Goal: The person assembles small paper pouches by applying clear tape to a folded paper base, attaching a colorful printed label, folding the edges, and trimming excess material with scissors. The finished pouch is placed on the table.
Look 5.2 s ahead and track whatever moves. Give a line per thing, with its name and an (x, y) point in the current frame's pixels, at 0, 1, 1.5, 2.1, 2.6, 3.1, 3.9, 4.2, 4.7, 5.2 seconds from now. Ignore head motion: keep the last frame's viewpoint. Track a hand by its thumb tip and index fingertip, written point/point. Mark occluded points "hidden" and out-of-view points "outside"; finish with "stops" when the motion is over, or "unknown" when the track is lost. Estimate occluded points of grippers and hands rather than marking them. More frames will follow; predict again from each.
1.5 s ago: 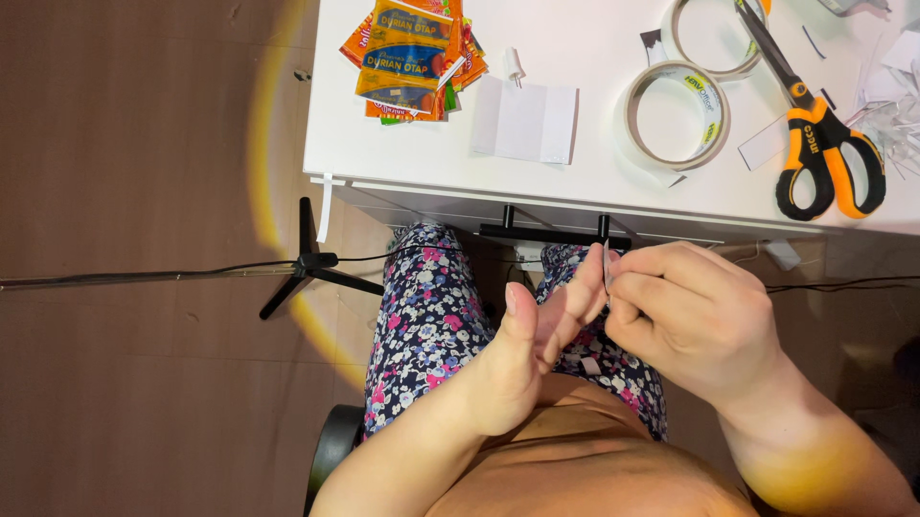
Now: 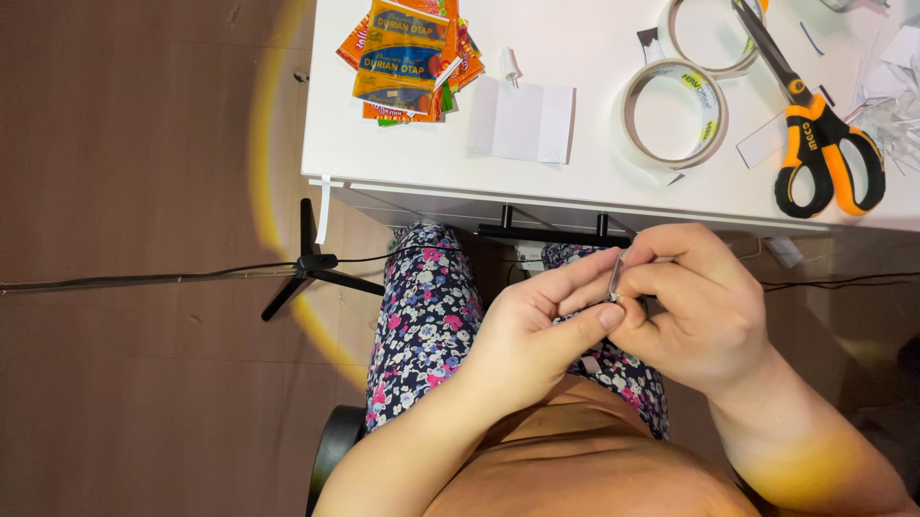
small black magnet piece: (615, 277) (586, 254) (603, 265) (604, 274) (568, 226) (570, 116) (530, 135) (525, 135) (523, 133) (517, 134)
left hand: (611, 317)/(617, 252) (577, 284)/(559, 219) (584, 283)/(568, 210) (579, 295)/(593, 261) (548, 261)/(576, 240) (477, 194)/(472, 167) (505, 204)/(507, 172) (508, 203)/(512, 167) (502, 204)/(516, 166) (496, 208)/(515, 168)
right hand: (628, 276)/(626, 289) (587, 278)/(593, 262) (642, 241)/(633, 254) (727, 182)/(717, 167) (585, 218)/(580, 213) (600, 97)/(594, 91) (544, 111)/(542, 119) (540, 112)/(537, 119) (542, 110)/(533, 111) (537, 111)/(531, 114)

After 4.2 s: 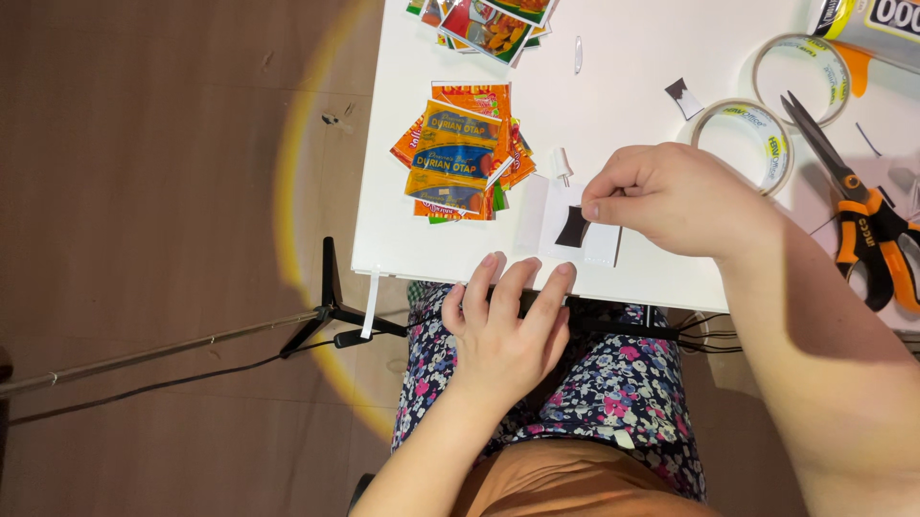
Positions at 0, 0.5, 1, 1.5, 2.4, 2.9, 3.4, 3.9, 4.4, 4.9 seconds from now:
left hand: (558, 300)/(565, 269) (551, 300)/(568, 265) (545, 302)/(567, 267) (545, 301)/(567, 266) (543, 305)/(567, 265) (568, 307)/(567, 269) (568, 319)/(567, 261) (573, 317)/(570, 258) stops
right hand: (590, 207)/(585, 211) (594, 207)/(583, 206) (588, 208)/(580, 209) (589, 209)/(582, 211) (589, 212)/(601, 208) (572, 225)/(596, 203) (586, 207)/(609, 203) (592, 215)/(605, 207) (580, 221)/(598, 211) (582, 215)/(598, 210)

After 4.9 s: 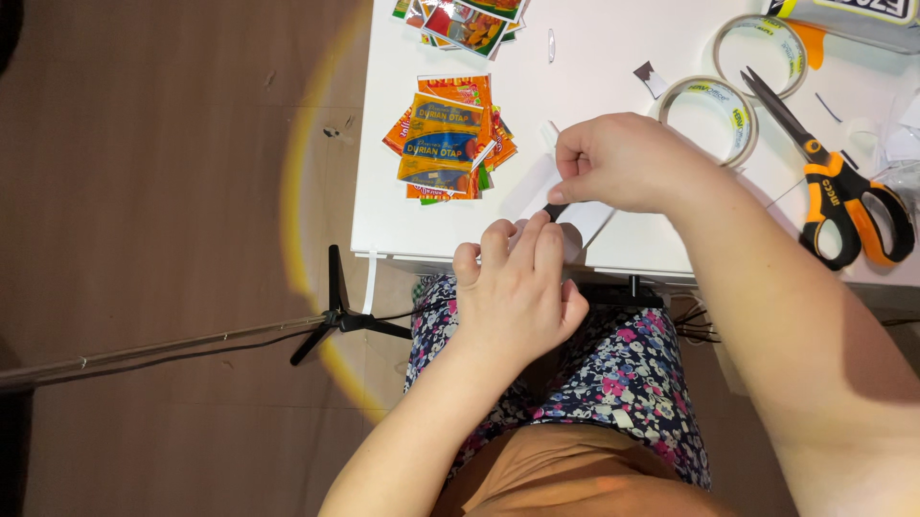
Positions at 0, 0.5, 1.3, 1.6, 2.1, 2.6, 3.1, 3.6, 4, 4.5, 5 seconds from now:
folded paper pouch with colorful print: (556, 213) (559, 212) (561, 213) (562, 214) (572, 213) (576, 216) (570, 212) (568, 207) stops
left hand: (562, 288)/(551, 233) (563, 287)/(546, 225) (483, 269)/(483, 217) (494, 271)/(490, 208) (545, 297)/(560, 239) (513, 288)/(512, 239) (548, 302)/(560, 261) (554, 288)/(562, 240) (553, 287)/(561, 237) (546, 282)/(559, 231) (547, 272)/(557, 231)
right hand: (562, 193)/(577, 188) (573, 195)/(579, 186) (630, 228)/(626, 225) (605, 231)/(601, 223) (606, 227)/(601, 227) (586, 253)/(588, 251) (582, 225)/(578, 224) (578, 214)/(576, 217) stops

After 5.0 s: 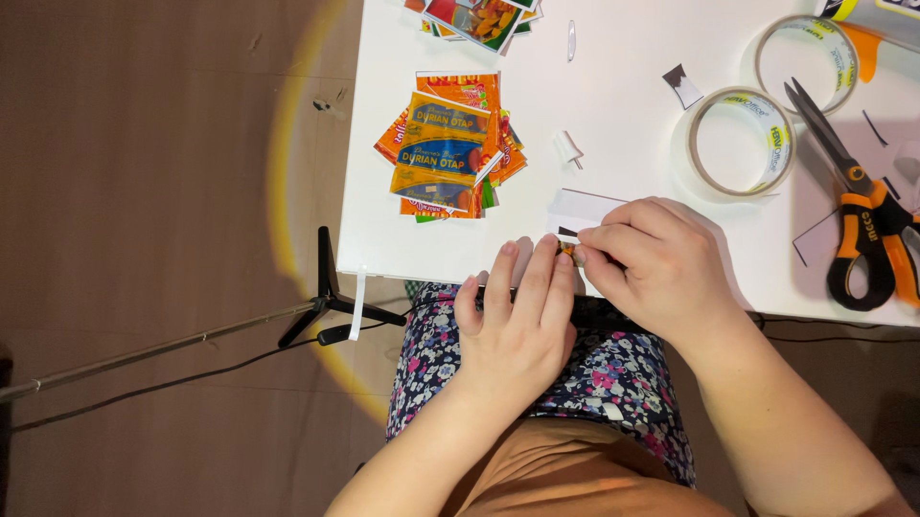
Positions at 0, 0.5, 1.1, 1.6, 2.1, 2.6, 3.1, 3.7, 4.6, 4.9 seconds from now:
small black magnet piece: (571, 231) (572, 233) (584, 285) (589, 289) (600, 284) (583, 286) hidden hidden hidden hidden
folded paper pouch with colorful print: (579, 225) (582, 226) (589, 283) (596, 290) (606, 287) (594, 283) (598, 285) (591, 285) stops
left hand: (552, 303)/(566, 258) (547, 313)/(565, 253) (560, 312)/(564, 307) (553, 317)/(558, 325) (558, 317)/(561, 306) (563, 319)/(557, 310) (589, 354)/(593, 335) (588, 355)/(604, 335) (602, 367)/(603, 342) (601, 367)/(603, 345)
right hand: (588, 234)/(589, 244) (591, 237)/(589, 240) (603, 303)/(604, 300) (609, 314)/(655, 227) (615, 306)/(669, 231) (626, 342)/(627, 325) (607, 320)/(613, 315) (610, 323)/(614, 322) (611, 331)/(618, 333) (609, 329)/(617, 333)

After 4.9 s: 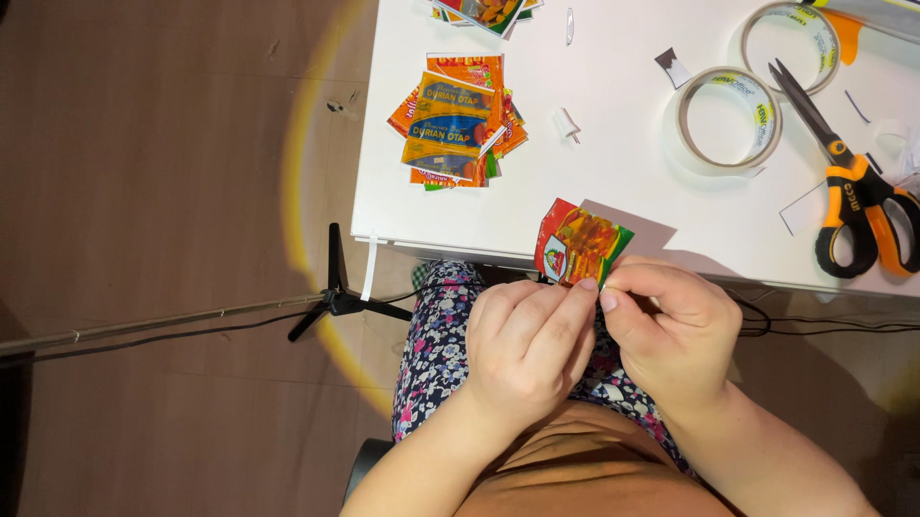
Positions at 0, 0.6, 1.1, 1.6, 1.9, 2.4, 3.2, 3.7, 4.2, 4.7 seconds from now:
small black magnet piece: hidden hidden hidden hidden hidden hidden (599, 268) (604, 276) (578, 288) (596, 284)
folded paper pouch with colorful print: (581, 246) (582, 251) (584, 257) (588, 264) (592, 268) (580, 267) (612, 268) (618, 276) (597, 290) (602, 288)
white tape backing strip: hidden hidden hidden hidden (599, 294) (626, 286) (704, 193) stops
left hand: (592, 309)/(593, 288) (569, 295)/(580, 276) (579, 307)/(592, 289) (582, 313)/(592, 301) (580, 308)/(589, 296) (532, 277)/(538, 262) (547, 269)/(552, 256) (562, 279)/(556, 266) (539, 271)/(564, 274) (569, 273)/(559, 251)
right hand: (602, 286)/(609, 290) (598, 284)/(602, 288) (599, 284)/(602, 289) (609, 285)/(610, 292) (611, 285)/(609, 291) (650, 280)/(648, 285) (620, 315)/(691, 229) (625, 316)/(701, 247) (626, 310)/(681, 242) (629, 286)/(640, 269)

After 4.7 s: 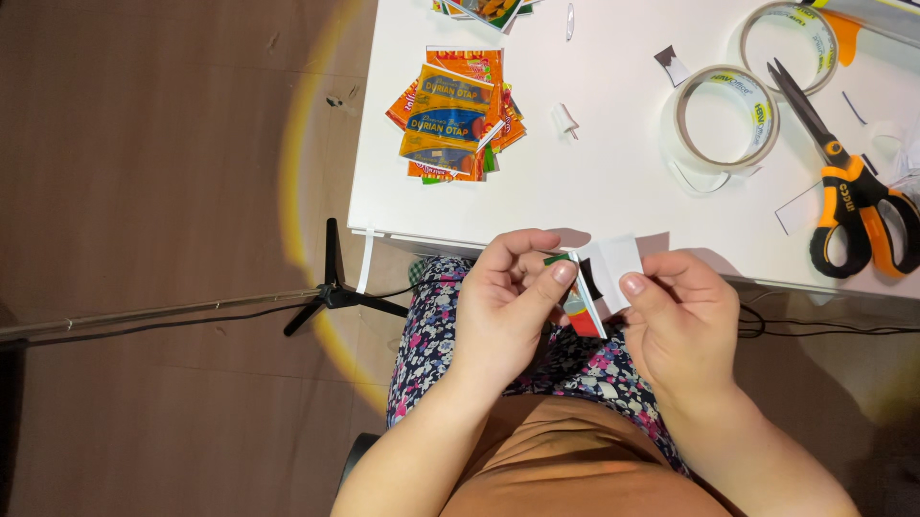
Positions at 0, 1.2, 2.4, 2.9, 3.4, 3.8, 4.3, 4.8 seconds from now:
folded paper pouch with colorful print: (597, 283) (626, 299) (631, 296) (622, 282) (604, 285) (603, 295) (608, 303) (611, 307)
left hand: (564, 267)/(555, 245) (604, 319)/(605, 290) (617, 330)/(607, 279) (609, 318)/(599, 268) (612, 304)/(553, 206) (614, 300)/(566, 208) (613, 306)/(607, 271) (616, 310)/(613, 291)
right hand: (624, 282)/(635, 265) (661, 327)/(670, 284) (643, 313)/(662, 275) (636, 301)/(676, 238) (614, 307)/(668, 244) (618, 318)/(678, 264) (622, 323)/(686, 270) (620, 325)/(683, 275)

